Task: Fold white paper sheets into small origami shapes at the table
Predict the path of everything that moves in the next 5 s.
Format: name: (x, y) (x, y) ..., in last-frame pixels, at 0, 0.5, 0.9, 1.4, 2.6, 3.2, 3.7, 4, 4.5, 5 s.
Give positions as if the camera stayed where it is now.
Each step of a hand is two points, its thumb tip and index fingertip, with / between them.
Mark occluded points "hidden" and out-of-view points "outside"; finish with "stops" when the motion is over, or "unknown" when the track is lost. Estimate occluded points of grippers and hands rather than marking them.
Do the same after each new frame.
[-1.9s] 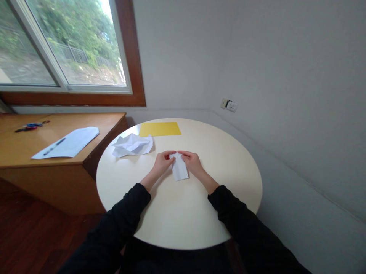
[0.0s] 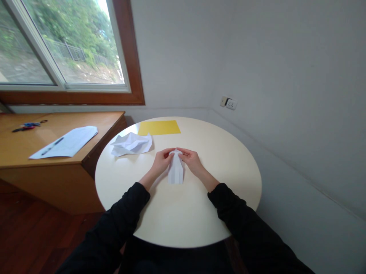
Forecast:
small folded white paper: (176, 168) (175, 169) (171, 169) (170, 168) (172, 167) (177, 173) (178, 174) (179, 173) (184, 168) (196, 154)
left hand: (174, 154)/(177, 150) (174, 153)/(176, 153) (168, 150)/(170, 154) (172, 153)/(167, 143) (174, 154)/(170, 144) (181, 159)/(176, 147) (180, 159)/(183, 163) (179, 157)/(184, 162) (183, 161)/(187, 166) (178, 154)/(186, 161)
right hand: (177, 155)/(175, 149) (177, 155)/(175, 149) (174, 158)/(173, 151) (175, 157)/(173, 152) (187, 146)/(186, 147) (177, 154)/(178, 149) (179, 154)/(177, 149) (179, 153)/(178, 148) (185, 149)/(184, 145) (208, 142)/(208, 141)

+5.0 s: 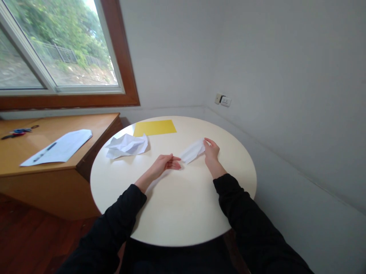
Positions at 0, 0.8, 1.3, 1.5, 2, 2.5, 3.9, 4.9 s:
small folded white paper: (193, 152) (176, 147) (171, 144) (171, 144) (171, 144) (171, 144) (172, 144) hidden
left hand: (173, 153)/(182, 160) (182, 148)/(177, 140) (168, 144)/(168, 136) (171, 145)/(172, 137) (167, 144)/(169, 137) (166, 143)/(169, 136) (164, 146)/(166, 141) unknown
right hand: (204, 140)/(204, 139) (192, 142)/(195, 136) (170, 147)/(173, 137) (173, 144)/(173, 137) (177, 143)/(175, 136) (178, 143)/(177, 136) (181, 143)/(184, 135) (179, 146)/(184, 137)

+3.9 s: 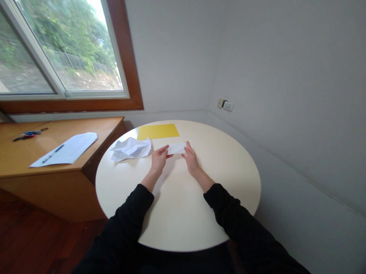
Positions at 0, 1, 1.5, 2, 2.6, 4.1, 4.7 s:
small folded white paper: (176, 148) hidden hidden (127, 146) (132, 143) (152, 130) (153, 130)
crumpled white paper sheet: (132, 149) (132, 149) (132, 149) (134, 148) (136, 147) (156, 131) (157, 128)
right hand: (184, 147)/(187, 139) (182, 150)/(187, 141) (182, 150)/(186, 142) (181, 150)/(182, 143) (180, 151)/(180, 144) (187, 149)/(183, 152) unknown

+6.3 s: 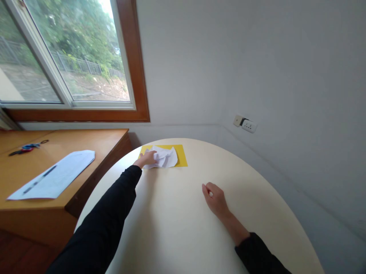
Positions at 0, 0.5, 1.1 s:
small folded white paper: (160, 156) (161, 155) (163, 178)
left hand: (156, 161)/(157, 152) (154, 154)/(155, 153) (167, 177)/(167, 180)
right hand: (204, 185)/(208, 195) (203, 186)/(208, 196) (198, 188)/(200, 197)

